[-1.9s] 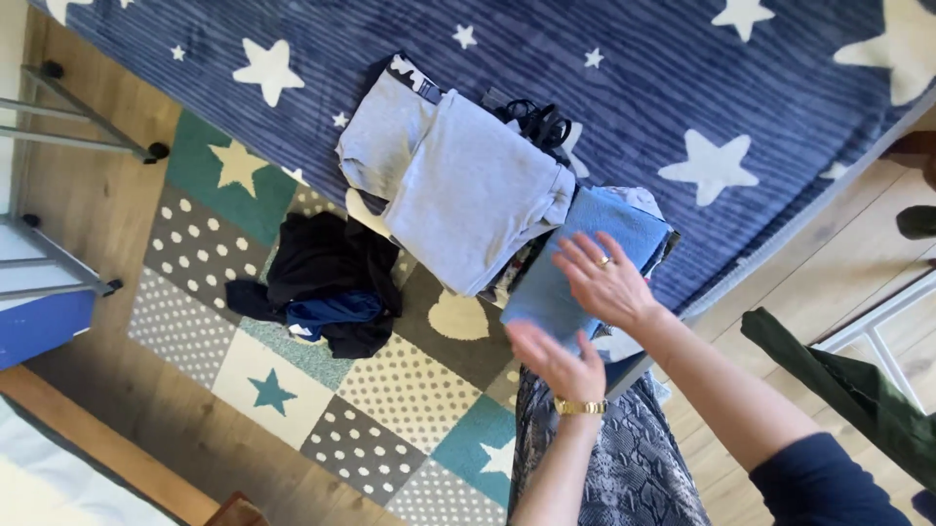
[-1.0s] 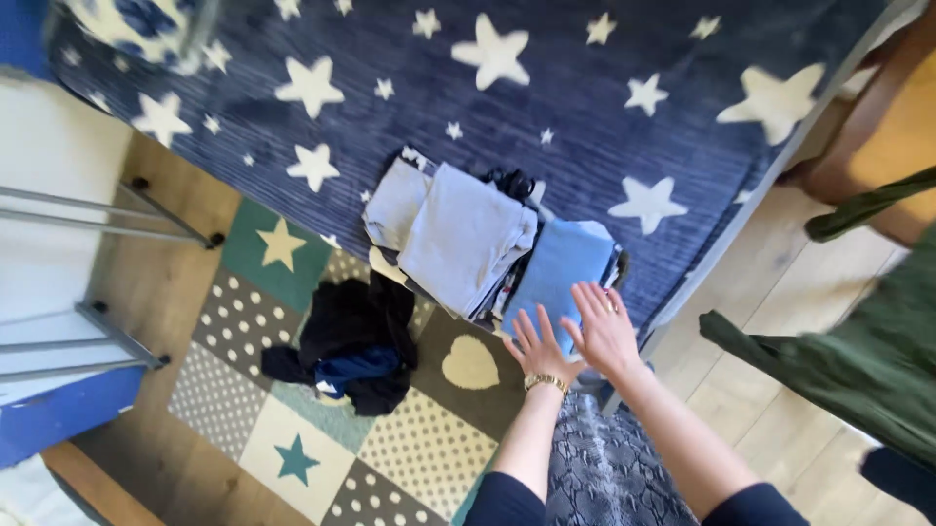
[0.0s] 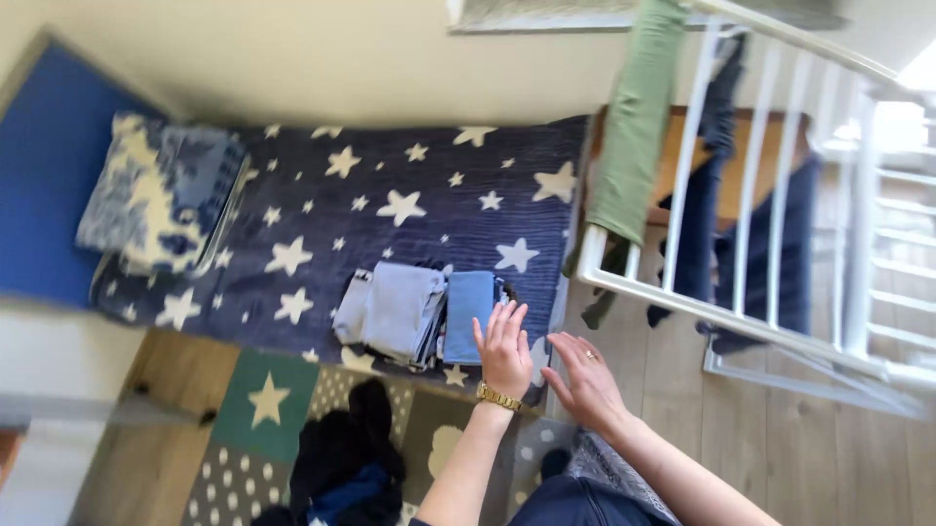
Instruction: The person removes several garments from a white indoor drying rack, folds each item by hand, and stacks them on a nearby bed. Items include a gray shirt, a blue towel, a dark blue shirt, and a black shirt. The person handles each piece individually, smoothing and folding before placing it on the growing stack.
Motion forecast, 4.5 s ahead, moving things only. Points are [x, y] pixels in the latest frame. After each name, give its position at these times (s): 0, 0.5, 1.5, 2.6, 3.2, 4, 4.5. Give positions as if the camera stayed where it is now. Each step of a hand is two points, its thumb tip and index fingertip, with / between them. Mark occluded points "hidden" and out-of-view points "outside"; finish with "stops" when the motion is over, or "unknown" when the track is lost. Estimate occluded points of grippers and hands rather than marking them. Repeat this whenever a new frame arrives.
dark blue tank top: [768, 263] [768, 263] [818, 218] [895, 222] outside outside outside
left hand: [522, 332]/[527, 307] [701, 369]/[717, 357] [813, 279]/[797, 276] outside outside/[924, 207] outside outside
right hand: [542, 371]/[550, 339] [675, 412]/[699, 383] outside outside outside outside outside

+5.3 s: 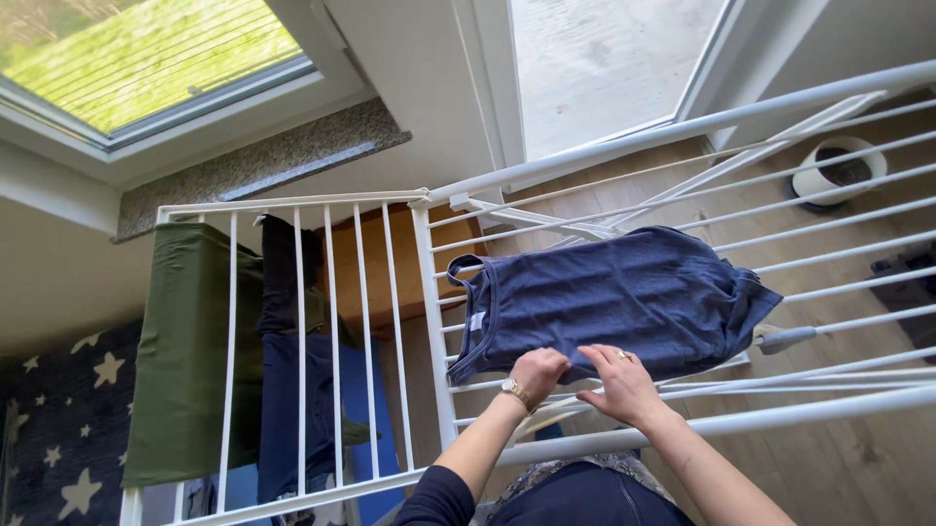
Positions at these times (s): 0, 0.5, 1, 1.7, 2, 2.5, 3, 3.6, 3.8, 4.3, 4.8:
dark blue tank top: [611, 304] [605, 301] [664, 217] [653, 308] [650, 299] [645, 274] [660, 283] [609, 237] [621, 235] [621, 270] [664, 277]
left hand: [568, 364]/[565, 366] [557, 358]/[554, 320] [536, 253]/[537, 229] [524, 395]/[530, 396] [527, 328]/[533, 329] [595, 287]/[595, 265] [605, 314]/[596, 324] [594, 237]/[607, 198] [598, 230]/[596, 191] [633, 247]/[615, 207] [625, 249]/[596, 195]
right hand: [581, 396]/[579, 348] [716, 301]/[696, 294] [826, 202]/[824, 189] [826, 344]/[795, 338] [813, 278]/[789, 278] [684, 278]/[680, 269] [631, 310]/[631, 302] [686, 205]/[630, 226] [726, 193]/[657, 185] [692, 220]/[616, 246] [806, 183]/[715, 199]

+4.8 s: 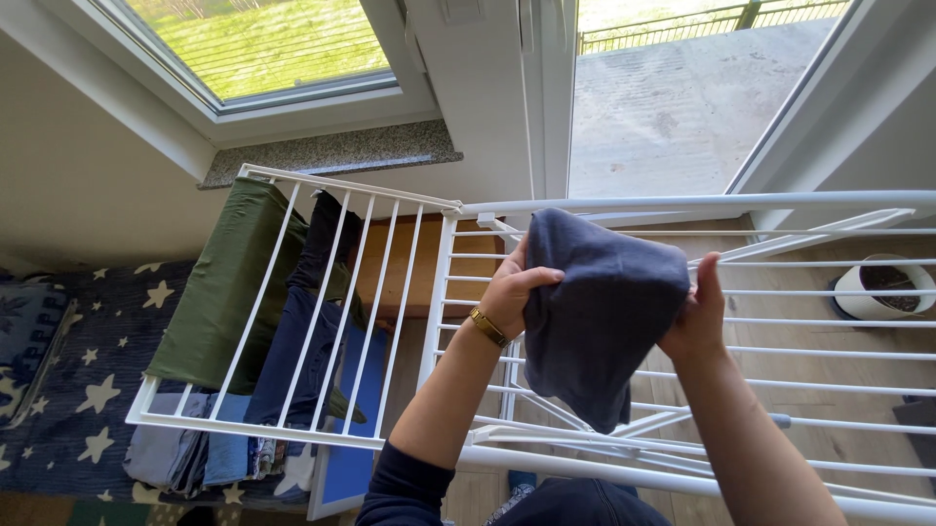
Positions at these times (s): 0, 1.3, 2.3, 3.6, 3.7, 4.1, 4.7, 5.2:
dark blue tank top: [600, 310] [599, 353] [594, 348] [579, 265] [578, 275] [577, 271] [587, 348] [588, 307]
left hand: [563, 277]/[551, 226] [552, 407]/[543, 396] [566, 291]/[565, 289] [593, 287]/[592, 289] [597, 289]/[596, 291] [610, 297]/[602, 297] [558, 257]/[560, 264] [468, 247]/[471, 258]
right hand: [722, 246]/[644, 246] [612, 421]/[626, 406] [630, 307]/[663, 295] [634, 281]/[587, 263] [641, 282]/[588, 262] [641, 274]/[586, 259] [606, 277]/[564, 304] [692, 253]/[692, 261]

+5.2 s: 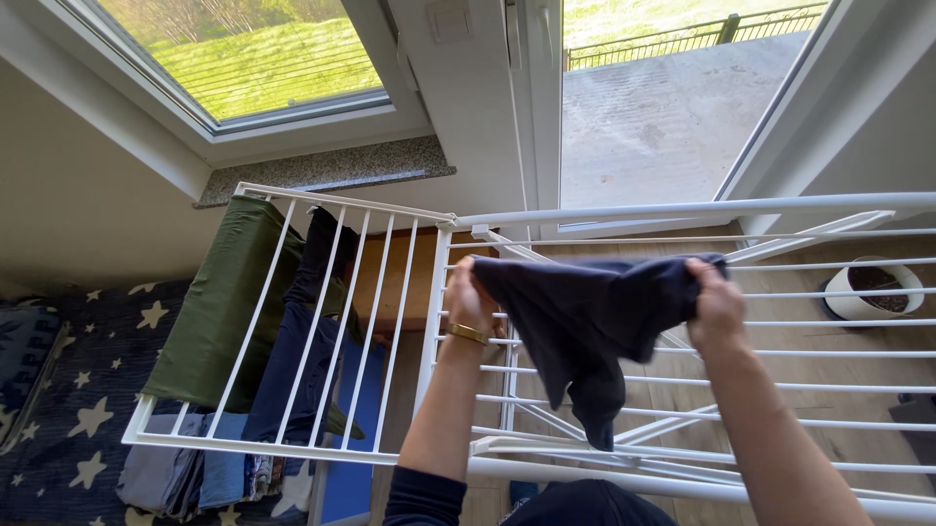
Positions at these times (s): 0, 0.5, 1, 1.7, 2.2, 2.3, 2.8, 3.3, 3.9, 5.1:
dark blue tank top: [592, 314] [574, 307] [602, 282] [608, 308] [610, 322] [614, 319] [608, 285] [582, 378] [583, 361] [493, 388]
left hand: [472, 257]/[475, 267] [483, 252]/[465, 221] [519, 268]/[509, 235] [566, 260]/[563, 255] [589, 307]/[584, 278] [575, 294]/[564, 270] [566, 290]/[554, 272] [553, 440]/[537, 426] [553, 366]/[539, 367] [476, 390]/[469, 387]
right hand: [693, 258]/[693, 266] [667, 266]/[658, 261] [715, 240]/[699, 219] [645, 244]/[652, 268] [626, 283]/[640, 296] [639, 273]/[647, 284] [647, 301]/[650, 288] [619, 448]/[611, 444] [611, 381]/[628, 380] [501, 380]/[514, 375]

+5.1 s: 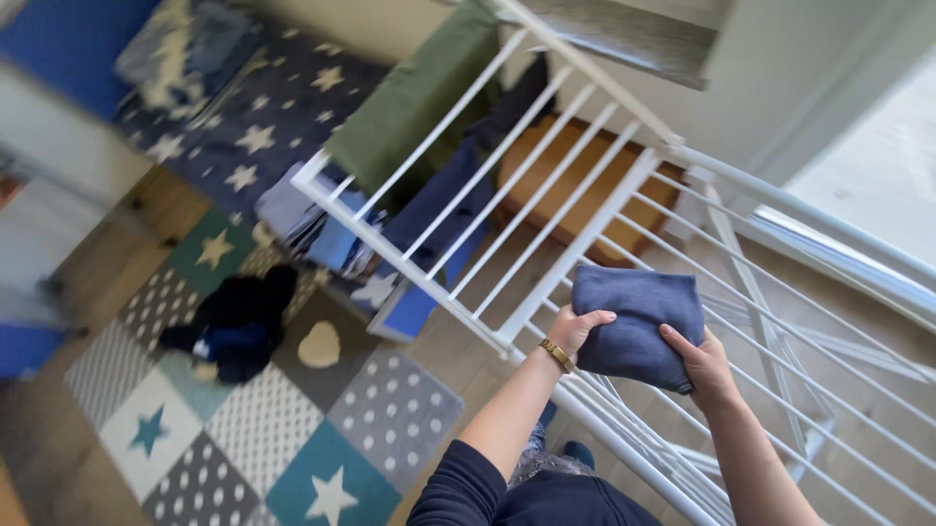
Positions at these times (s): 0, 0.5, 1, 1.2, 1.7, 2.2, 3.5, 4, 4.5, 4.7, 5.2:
dark blue tank top: [636, 324] [444, 346] [283, 348] [248, 343] [212, 288] [225, 258] [261, 197] [266, 201] [272, 197] stops
left hand: [617, 315]/[603, 307] [439, 337]/[433, 334] [288, 341]/[290, 340] [265, 341]/[269, 341] [227, 298]/[237, 298] [236, 271]/[244, 273] [280, 243]/[272, 218] [281, 247]/[273, 220] [271, 250]/[273, 225] [287, 256]/[291, 230] [328, 286]/[337, 275]
right hand: [659, 324]/[671, 327] [463, 326]/[481, 320] [319, 326]/[335, 321] [283, 329]/[302, 324] [247, 279]/[266, 274] [265, 265]/[285, 265] [303, 249]/[305, 209] [306, 252]/[314, 213] [291, 267]/[303, 250] [303, 266]/[316, 251] [324, 304]/[348, 293]

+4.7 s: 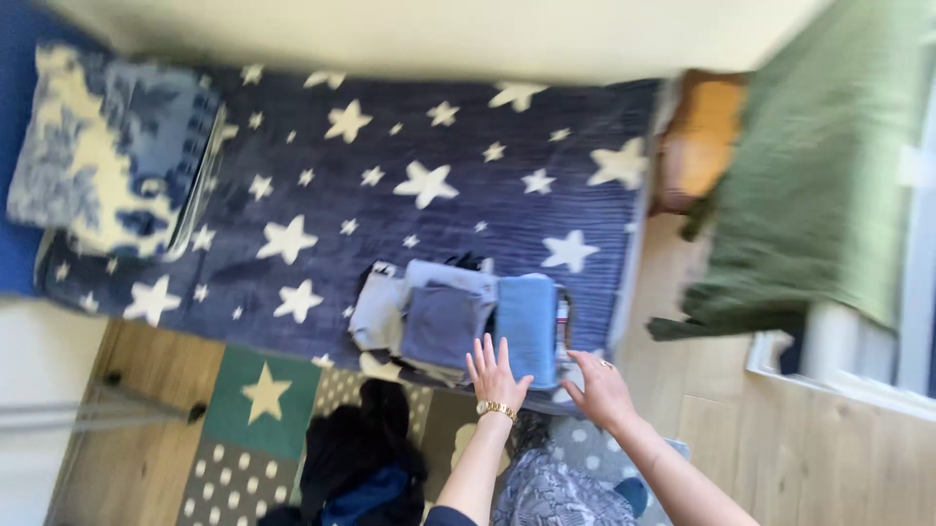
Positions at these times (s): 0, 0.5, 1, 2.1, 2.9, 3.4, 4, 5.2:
black underwear: [791, 22] [791, 22] [791, 22] [882, 7] outside outside [868, 188] [836, 225]
left hand: [531, 381]/[504, 341] [798, 433]/[798, 407] outside outside outside outside [862, 214]/[885, 195] outside
right hand: [567, 383]/[568, 352] [803, 459]/[827, 425] outside outside outside outside outside outside

